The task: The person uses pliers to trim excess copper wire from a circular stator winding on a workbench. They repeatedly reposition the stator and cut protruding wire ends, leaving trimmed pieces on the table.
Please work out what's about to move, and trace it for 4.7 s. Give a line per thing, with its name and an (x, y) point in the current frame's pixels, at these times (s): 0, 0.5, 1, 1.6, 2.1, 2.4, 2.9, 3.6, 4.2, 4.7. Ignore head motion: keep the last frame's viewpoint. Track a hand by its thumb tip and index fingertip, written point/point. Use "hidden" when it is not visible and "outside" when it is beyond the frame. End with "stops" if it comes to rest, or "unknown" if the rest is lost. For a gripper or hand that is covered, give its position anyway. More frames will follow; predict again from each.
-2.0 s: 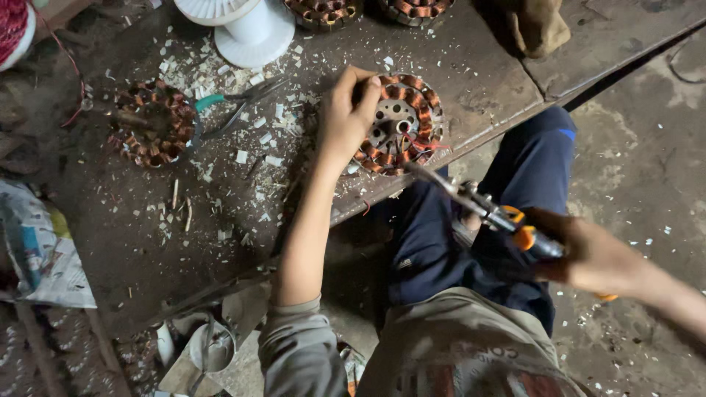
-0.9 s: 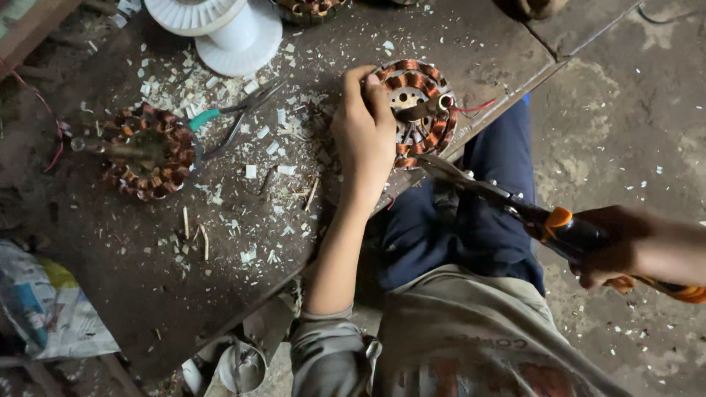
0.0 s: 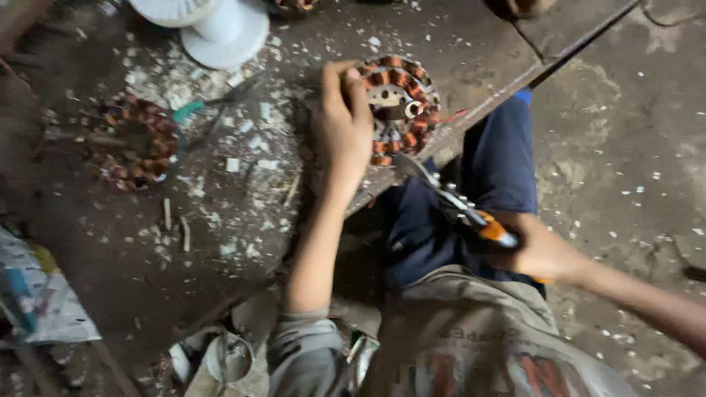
copper-wound stator with shaft: (393, 110) (400, 106) (392, 101) (394, 101) (376, 88) (378, 90) (382, 84) (385, 93) (396, 95) (379, 96)
orange and black cutting pliers (snips): (469, 214) (446, 191) (484, 206) (479, 204) (451, 185) (480, 164) (468, 172) (483, 163) (486, 165) (497, 164)
left hand: (352, 77)/(355, 74) (354, 73)/(358, 74) (349, 74)/(352, 70) (347, 71)/(350, 68) (328, 57)/(333, 45) (339, 59)/(340, 40) (339, 55)/(341, 45) (391, 142)/(391, 136) (372, 146)/(352, 132) (361, 127)/(321, 99)
right hand: (492, 262)/(478, 224) (456, 209)/(465, 186) (517, 248)/(495, 204) (497, 239)/(484, 203) (465, 214)/(465, 181) (508, 195)/(490, 156) (485, 198)/(483, 163) (487, 195)/(479, 154) (488, 199)/(482, 166) (537, 188)/(521, 129)

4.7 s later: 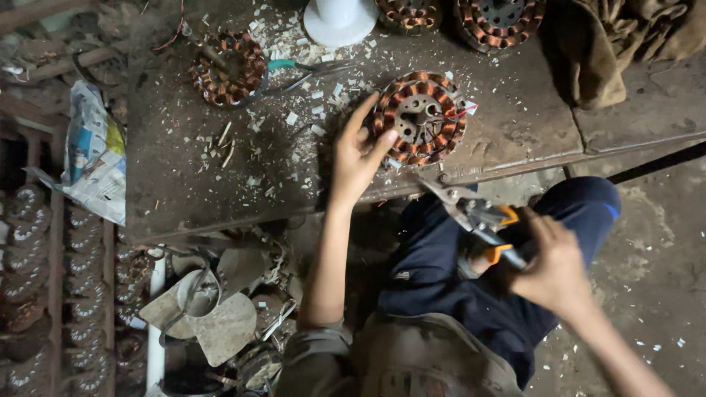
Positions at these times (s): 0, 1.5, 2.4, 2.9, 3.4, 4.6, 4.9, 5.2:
copper-wound stator with shaft: (419, 118) (421, 118) (426, 127) (432, 128) (424, 133) (429, 126) (440, 119) (431, 112)
orange and black cutting pliers (snips): (490, 227) (525, 198) (526, 191) (506, 214) (494, 244) (553, 210) stops
left hand: (392, 134)/(375, 98) (389, 124)/(378, 98) (390, 126)/(384, 103) (390, 123)/(388, 105) (390, 125)/(388, 115) (381, 133)/(376, 120) (432, 140)/(419, 129) (406, 100)/(401, 101)
right hand: (513, 265)/(523, 208) (571, 235)/(576, 199) (557, 226)/(546, 188) (538, 250)/(527, 203) (511, 277)/(526, 234) (524, 253)/(527, 220) (524, 250)/(528, 216) (520, 247)/(526, 213)

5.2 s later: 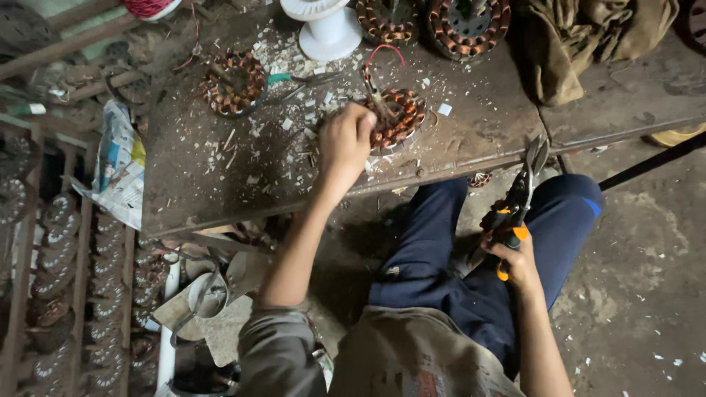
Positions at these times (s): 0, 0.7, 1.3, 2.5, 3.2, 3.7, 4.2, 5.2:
copper-wound stator with shaft: (388, 119) (384, 120) (380, 120) (391, 126) (376, 118) (372, 116) (377, 117) (373, 125)
orange and black cutting pliers (snips): (515, 212) (517, 208) (502, 218) (475, 221) (475, 223) (470, 227) (466, 229) (475, 229)
left hand: (367, 110)/(364, 112) (348, 121)/(354, 113) (392, 127)/(368, 126) (383, 141)/(372, 133) (352, 131)/(357, 118) (353, 122)/(349, 118) (350, 117)/(346, 113) (362, 144)/(368, 130)
right hand: (491, 247)/(495, 216) (492, 244)/(496, 212) (484, 244)/(497, 209) (476, 251)/(487, 210) (476, 252)/(489, 211) (473, 255)/(485, 212) (474, 259)/(483, 214) (479, 263)/(489, 217)

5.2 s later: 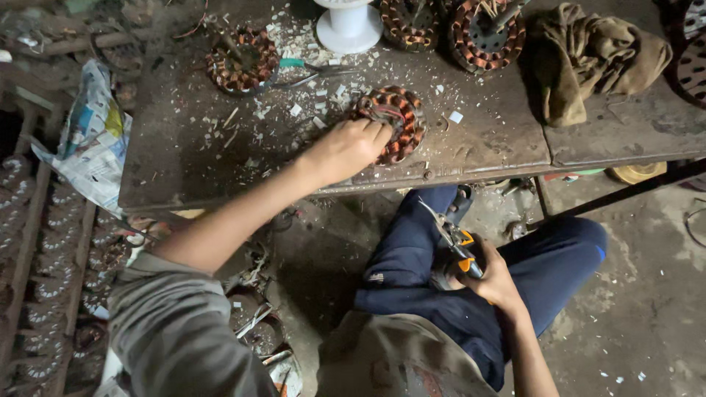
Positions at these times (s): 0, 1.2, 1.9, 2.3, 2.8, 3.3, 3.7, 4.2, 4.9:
copper-wound stator with shaft: (388, 125) (361, 113) (351, 118) (356, 110) (348, 112) (351, 109) (348, 120) (354, 108) (354, 108)
orange and black cutting pliers (snips): (460, 245) (460, 244) (467, 257) (477, 172) (441, 157) (448, 187) (467, 227) (483, 252) (540, 259)
left hand: (375, 142)/(383, 129) (345, 133)/(342, 131) (355, 132)/(337, 122) (353, 132)/(348, 133) (353, 146)/(347, 146) (350, 145)/(339, 144) (346, 140)/(341, 139) (288, 149)/(260, 105) (245, 92)/(265, 67)
right hand: (461, 278)/(474, 235) (461, 277)/(473, 237) (464, 296)/(467, 248) (497, 222)/(499, 176) (474, 190)/(473, 167) (460, 223)/(450, 173) (488, 272)/(487, 224) (470, 294)/(488, 242) (503, 281)/(506, 276)

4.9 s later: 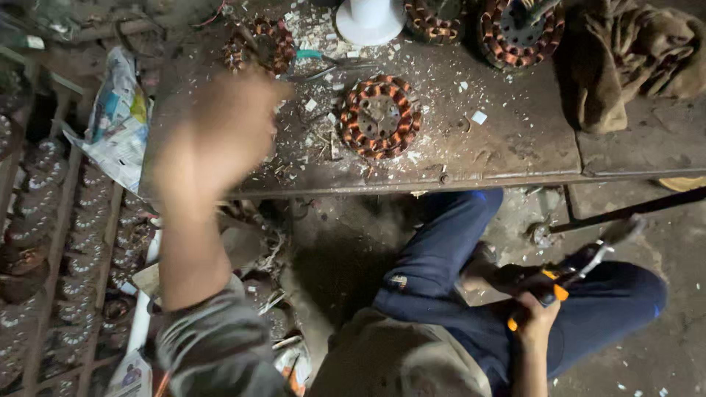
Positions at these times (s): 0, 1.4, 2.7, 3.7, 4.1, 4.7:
copper-wound stator with shaft: (379, 117) (380, 121) (381, 123) (367, 132) stops
orange and black cutting pliers (snips): (563, 273) (573, 282) (570, 285) (442, 271) (428, 265) (417, 259)
left hand: (261, 113)/(282, 86) (384, 146)/(375, 145) (380, 132)/(371, 135) (294, 234)/(293, 207) (380, 276)/(389, 257) (447, 283)/(441, 255)
right hand: (522, 293)/(525, 288) (545, 296)/(541, 275) (546, 299)/(536, 277) (430, 311)/(447, 273) (414, 313)/(423, 268) (417, 283)/(416, 269)

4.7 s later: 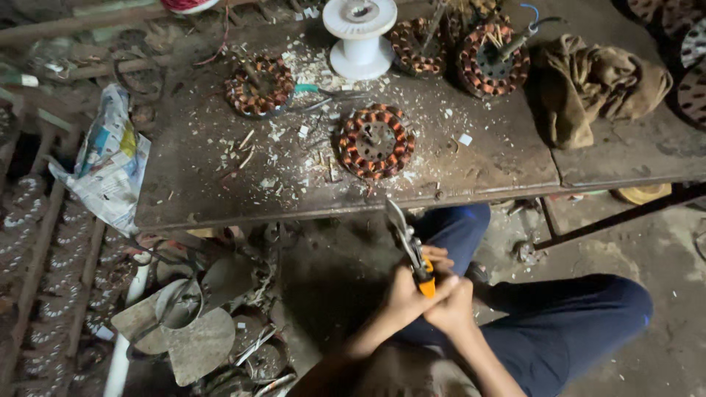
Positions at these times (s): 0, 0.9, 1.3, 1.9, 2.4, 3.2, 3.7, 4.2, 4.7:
copper-wound stator with shaft: (376, 141) (376, 141) (376, 145) (401, 153) (409, 155) (406, 155) (410, 160) (410, 163) (412, 170)
orange and black cutting pliers (snips): (419, 265) (480, 237) (477, 228) (457, 264) (419, 281) (412, 274) (370, 277) (415, 281) (400, 285)
left hand: (454, 283)/(446, 257) (379, 253)/(377, 237) (389, 114)/(385, 130) (413, 137)/(417, 139) (419, 142)/(425, 141) (415, 142)/(419, 145) (415, 135)/(427, 142) (413, 150)/(434, 141) (406, 154)/(426, 150)
right hand: (421, 287)/(419, 274) (476, 276)/(485, 271) (487, 271)/(494, 270) (457, 314)/(461, 307) (406, 322)/(407, 307) (410, 320)/(397, 306) (351, 304)/(359, 275) (411, 322)/(402, 303) (381, 320)/(383, 293)

